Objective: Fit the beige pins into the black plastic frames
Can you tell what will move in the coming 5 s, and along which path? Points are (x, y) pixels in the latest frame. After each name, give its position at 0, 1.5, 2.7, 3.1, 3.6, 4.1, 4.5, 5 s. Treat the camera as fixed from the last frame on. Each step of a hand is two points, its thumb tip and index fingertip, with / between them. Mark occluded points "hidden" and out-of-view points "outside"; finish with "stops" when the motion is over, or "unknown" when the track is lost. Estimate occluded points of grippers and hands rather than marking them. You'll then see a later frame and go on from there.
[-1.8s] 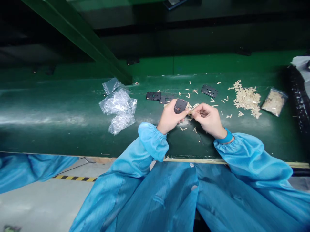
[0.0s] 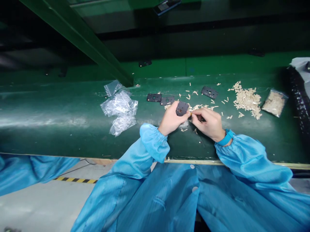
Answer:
black plastic frame: (182, 109) (184, 109) (186, 113) stops
left hand: (191, 114)/(187, 109) (183, 105)/(186, 104) (185, 112)/(184, 117) (186, 111)/(186, 115) (186, 111)/(186, 115) (186, 111)/(189, 113) (186, 111)/(187, 114) (186, 111)/(185, 116)
right hand: (193, 117)/(190, 117) (193, 116)/(196, 116) (192, 125)/(192, 124) (192, 124)/(192, 122) (189, 123)/(193, 123) (187, 123)/(193, 123) (187, 123)/(193, 123) (190, 123)/(193, 123)

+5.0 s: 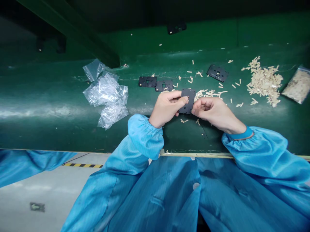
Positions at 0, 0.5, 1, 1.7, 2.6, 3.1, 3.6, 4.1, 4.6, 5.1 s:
black plastic frame: (187, 101) (186, 101) (185, 101) (186, 100) (179, 92) (182, 96) (183, 96) (187, 99) (184, 96) (184, 97)
left hand: (188, 98)/(186, 105) (189, 96)/(188, 103) (191, 96)/(188, 102) (192, 95)/(188, 102) (186, 90)/(179, 88) (190, 93)/(179, 93) (190, 93)/(180, 94) (195, 97)/(184, 97) (191, 93)/(181, 94) (190, 95)/(180, 97)
right hand: (191, 114)/(195, 113) (191, 112)/(197, 113) (193, 113)/(198, 115) (199, 104)/(199, 108) (206, 91)/(203, 99) (203, 97)/(206, 103) (201, 100)/(205, 106) (206, 95)/(206, 101) (202, 102)/(202, 99) (199, 100)/(202, 99)

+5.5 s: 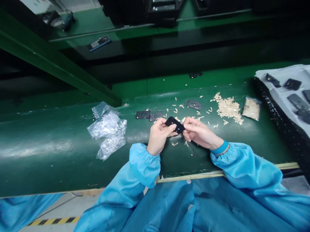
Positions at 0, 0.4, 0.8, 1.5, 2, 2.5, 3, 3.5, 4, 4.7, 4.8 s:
black plastic frame: (175, 125) (176, 80) (206, 71) stops
small beige pin: hidden hidden hidden (188, 134) (178, 124) (181, 126) (180, 128) stops
left hand: (177, 125)/(171, 126) (169, 118)/(170, 117) (172, 120)/(175, 120) (182, 128)/(181, 125) (180, 126)/(175, 123) (181, 125)/(178, 125) (182, 128)/(181, 128) (179, 130)/(180, 131) stops
right hand: (184, 126)/(186, 129) (184, 105)/(184, 104) (199, 141)/(199, 141) (187, 135)/(189, 136) (180, 127)/(178, 125) (180, 126)/(182, 127) (180, 126)/(182, 127) (180, 128)/(183, 129) stops

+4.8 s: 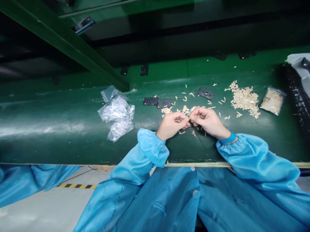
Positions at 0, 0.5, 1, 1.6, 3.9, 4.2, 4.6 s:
small beige pin: (189, 118) (190, 117) (188, 117) (184, 113) (184, 118) (186, 118) (190, 120)
left hand: (190, 120)/(188, 122) (188, 118)/(189, 118) (188, 119)/(188, 120) (184, 115)/(180, 109) unknown
right hand: (189, 118)/(192, 119) (190, 115)/(192, 117) (188, 118)/(190, 117) (186, 117)/(188, 114) (186, 118)/(182, 117) (197, 107)/(199, 114) (192, 118)/(192, 124)

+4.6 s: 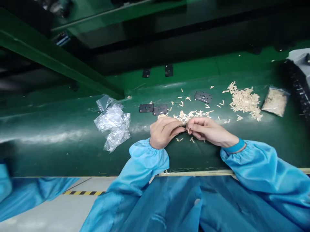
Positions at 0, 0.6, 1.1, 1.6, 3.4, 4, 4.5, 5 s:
black plastic frame: (146, 73) (146, 73) (146, 73) (146, 73) (186, 121) (179, 119) (174, 120) (174, 120)
left hand: (184, 129)/(182, 123) (183, 127)/(184, 122) (187, 121)/(183, 124) (187, 121)/(184, 124) (181, 117)/(176, 112) (182, 116)/(181, 109) stops
right hand: (189, 125)/(189, 132) (188, 129)/(192, 131) (191, 119)/(190, 124) (189, 121)/(189, 122) (184, 122)/(185, 109) (192, 121)/(194, 121) (191, 128)/(191, 127) (190, 128)/(191, 128)

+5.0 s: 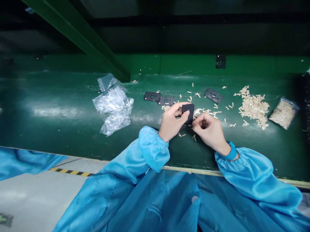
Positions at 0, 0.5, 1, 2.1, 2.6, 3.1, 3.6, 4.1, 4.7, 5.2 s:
right hand: (194, 126)/(195, 126) (194, 126)/(195, 125) (195, 124)/(195, 124) (194, 123)/(195, 124) (195, 123)/(196, 123) (195, 122)/(196, 124) (195, 123)/(198, 125) (194, 122)/(198, 125) stops

